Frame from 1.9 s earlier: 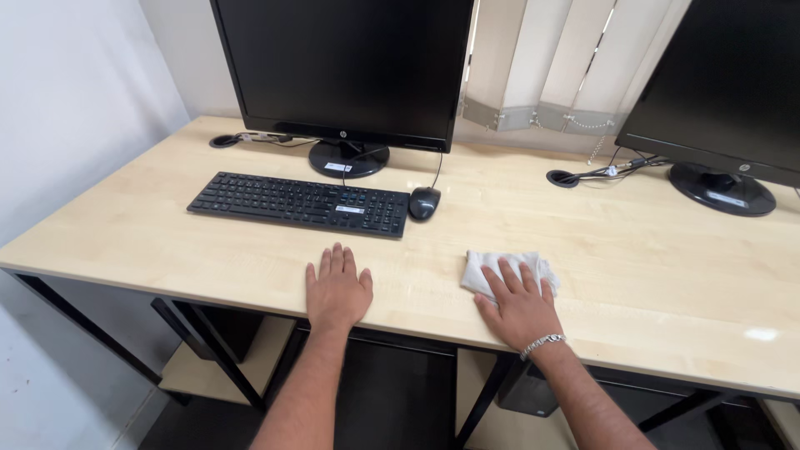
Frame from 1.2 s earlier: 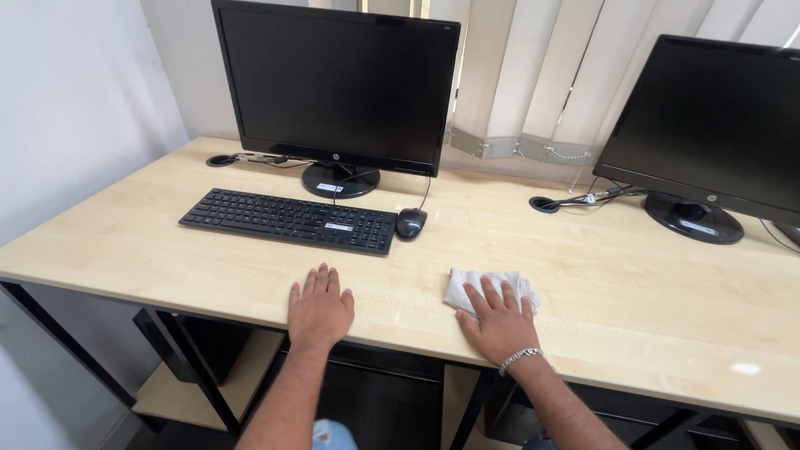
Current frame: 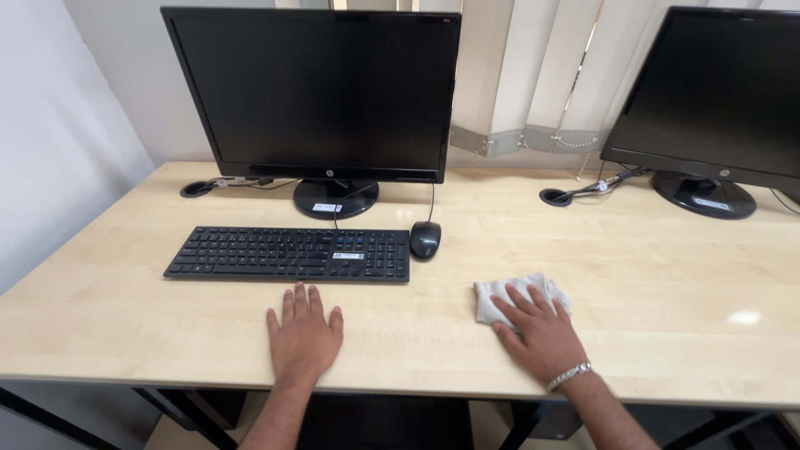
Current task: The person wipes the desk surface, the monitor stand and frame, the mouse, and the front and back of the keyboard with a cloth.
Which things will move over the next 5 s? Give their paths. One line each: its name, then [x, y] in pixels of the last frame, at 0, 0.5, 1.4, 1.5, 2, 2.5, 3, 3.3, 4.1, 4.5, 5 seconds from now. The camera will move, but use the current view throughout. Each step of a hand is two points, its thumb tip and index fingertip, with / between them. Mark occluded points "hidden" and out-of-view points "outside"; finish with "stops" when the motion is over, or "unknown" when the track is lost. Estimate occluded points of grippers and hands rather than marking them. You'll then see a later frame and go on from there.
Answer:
white cloth: [520, 299] [528, 298] [505, 295] [501, 306] [469, 280] [435, 293] [434, 293] [434, 290] [439, 284] [461, 290] [461, 290]
black keyboard: [290, 254] [290, 254] [290, 254] [290, 254] [290, 254] [290, 254] [290, 254] [290, 254] [290, 254] [290, 254] [276, 276]
left hand: [335, 310]/[309, 287] [351, 309]/[326, 286] [336, 299]/[315, 275] [329, 298]/[309, 274] [326, 303]/[306, 287] [322, 301]/[278, 279] [319, 307]/[277, 286] [315, 310]/[286, 287] [329, 315]/[322, 288] [359, 295]/[329, 267] [369, 291]/[349, 270]
right hand: [496, 327]/[495, 298] [507, 324]/[507, 295] [476, 319]/[485, 286] [488, 336]/[483, 305] [427, 300]/[453, 266] [404, 326]/[418, 285] [406, 327]/[419, 285] [401, 326]/[417, 283] [402, 293]/[416, 259] [390, 302]/[390, 275] [417, 297]/[410, 279]

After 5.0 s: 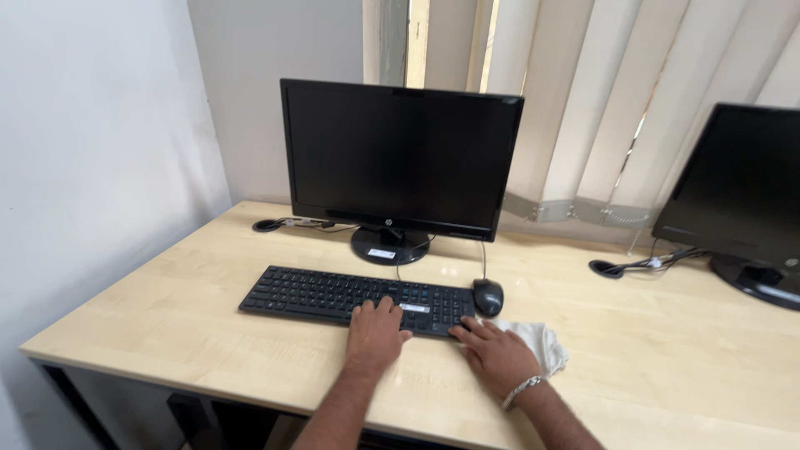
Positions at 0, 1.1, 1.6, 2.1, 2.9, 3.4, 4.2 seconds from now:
white cloth: [525, 346] [550, 348] [585, 347] [551, 338] [541, 335] [539, 334] [569, 313]
black keyboard: [358, 301] [306, 367] stops
black wired mouse: [488, 296] [494, 306] [499, 301] [591, 288] stops
left hand: [412, 338]/[393, 314] [475, 353]/[505, 332] [492, 341]/[496, 313] [473, 318]/[486, 280] [478, 330]/[478, 319] [488, 316]/[476, 307] [441, 316]/[440, 318]
right hand: [461, 352]/[453, 332] [512, 365]/[512, 339] [563, 350]/[564, 338] [537, 369]/[526, 337] [504, 353]/[507, 327] [500, 352]/[506, 329] [533, 320]/[546, 300]

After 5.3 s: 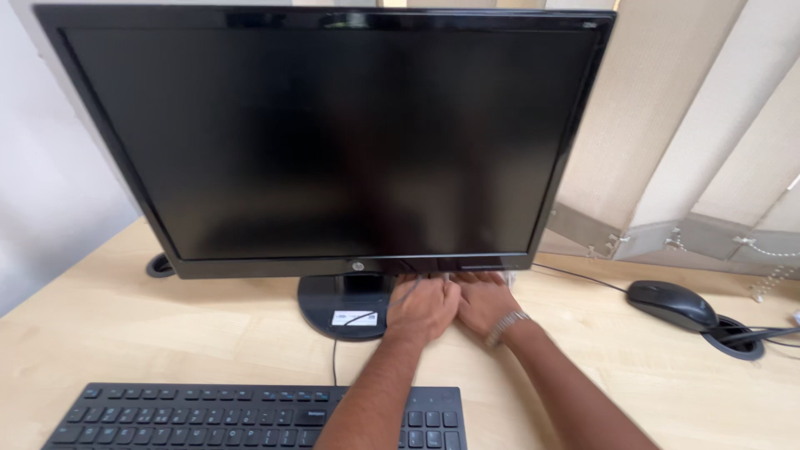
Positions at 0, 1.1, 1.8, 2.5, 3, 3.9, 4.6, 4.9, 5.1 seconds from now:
white cloth: [488, 275] [565, 277] [601, 289] [583, 296] [556, 318] [480, 284] [517, 291] [424, 286] [357, 258]
black keyboard: [256, 425] [256, 425] [256, 425] [256, 425] [256, 425] [256, 425] [256, 425] [256, 425] [160, 347]
left hand: [448, 280]/[439, 288] [496, 304]/[461, 279] [428, 291]/[412, 275] [439, 299]/[428, 278] [437, 294]/[424, 273] [430, 272]/[423, 255] [418, 289]/[422, 261] [274, 261]/[257, 238] [232, 282]/[222, 246]
right hand: [450, 292]/[449, 276] [528, 289]/[534, 265] [563, 289]/[573, 274] [535, 308]/[546, 287] [544, 349]/[536, 335] [444, 305]/[449, 278] [482, 319]/[482, 295] [434, 306]/[422, 282] [358, 280]/[348, 252]

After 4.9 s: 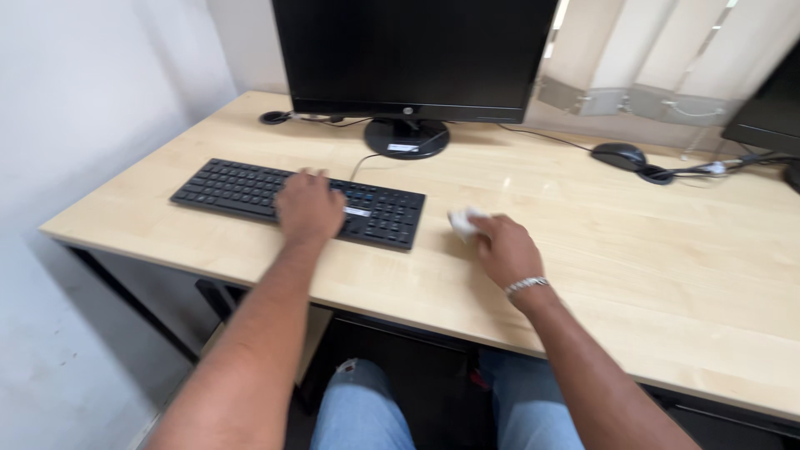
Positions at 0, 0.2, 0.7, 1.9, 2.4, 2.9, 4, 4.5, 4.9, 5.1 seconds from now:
white cloth: [468, 222] [411, 192] [391, 207] [617, 175] [639, 154] [606, 164] [511, 188] [518, 205] [516, 182] [517, 209]
black keyboard: [298, 202] [306, 202] [323, 215] [418, 199] [429, 190] stops
black wired mouse: [619, 156] [619, 156] [619, 156] [619, 156] [619, 156] [601, 136] hidden hidden [533, 224] [528, 223]
left hand: [336, 192]/[321, 173] [299, 209]/[291, 178] [269, 231]/[293, 201] [556, 218]/[557, 205] [600, 205]/[589, 181] [591, 194]/[573, 180] [510, 193]/[530, 192] [505, 201]/[523, 196] [512, 204]/[536, 211] [496, 203]/[520, 203]
right hand: [476, 240]/[466, 220] [410, 212]/[402, 186] [367, 266]/[379, 195] [607, 186]/[624, 180] [633, 165]/[651, 155] [588, 188]/[617, 158] [512, 207]/[522, 174] [511, 231]/[525, 197] [517, 204]/[517, 203] [503, 234]/[514, 194]

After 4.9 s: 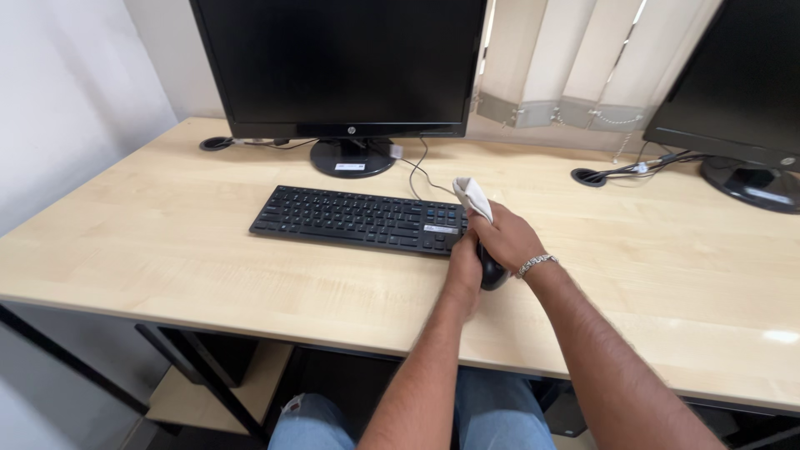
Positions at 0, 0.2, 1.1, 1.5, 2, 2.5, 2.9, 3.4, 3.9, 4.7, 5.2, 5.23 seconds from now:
white cloth: [474, 199] [476, 227] [468, 211] [453, 234] [452, 228] [456, 203] [453, 234] [454, 229] [441, 225] [450, 247] [439, 234] [440, 240]
black wired mouse: [490, 264] [485, 262] [463, 257] [464, 258] [465, 259] [466, 261] hidden hidden hidden hidden hidden hidden
left hand: [472, 221]/[496, 226] [456, 221]/[480, 219] [441, 219]/[475, 220] [428, 223]/[460, 215] [425, 227]/[458, 219] [446, 214]/[474, 217] [426, 218]/[467, 212] [427, 222]/[460, 215] [437, 235]/[464, 224] [431, 230]/[454, 224] [426, 234]/[460, 224] [422, 235]/[453, 223]
right hand: [476, 222]/[476, 219] [464, 254]/[472, 211] [459, 224]/[482, 196] [443, 265]/[443, 222] [445, 247]/[446, 221] [455, 218]/[453, 207] [447, 256]/[449, 225] [447, 254]/[462, 214] [444, 246]/[452, 209] [450, 277]/[436, 238] [439, 259]/[438, 223] [439, 266]/[434, 229]

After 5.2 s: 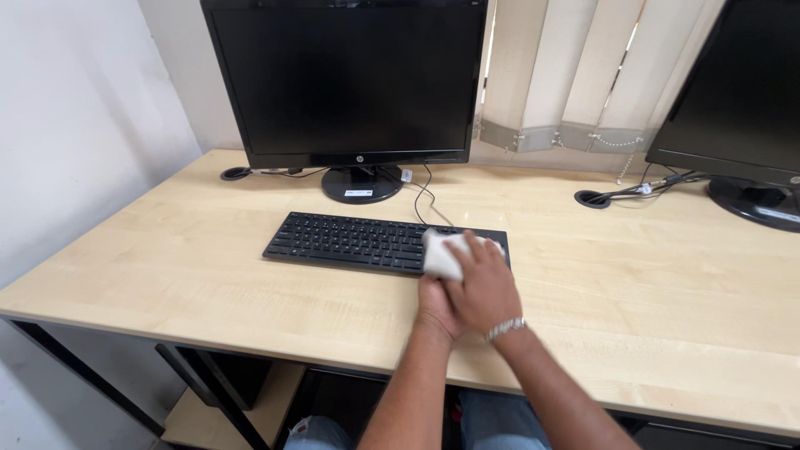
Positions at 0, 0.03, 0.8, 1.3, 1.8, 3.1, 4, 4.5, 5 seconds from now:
white cloth: [451, 254] [452, 260] [437, 258] [431, 249] [436, 239] [461, 256] [533, 233] [500, 229] [470, 265]
black wired mouse: hidden hidden hidden hidden [438, 284] [448, 253] [539, 251] [555, 247] [555, 247]
left hand: [439, 254]/[472, 243] [435, 255]/[465, 243] [421, 245]/[452, 234] [425, 249]/[449, 236] [429, 248]/[457, 238] [460, 252]/[445, 234] [484, 273]/[480, 247] [362, 264]/[346, 232] [380, 273]/[360, 240]
right hand: [452, 278]/[450, 243] [452, 286]/[446, 249] [440, 290]/[445, 247] [433, 279]/[434, 237] [434, 256]/[438, 231] [480, 278]/[465, 247] [533, 261]/[534, 223] [502, 241]/[479, 212] [439, 286]/[437, 247]

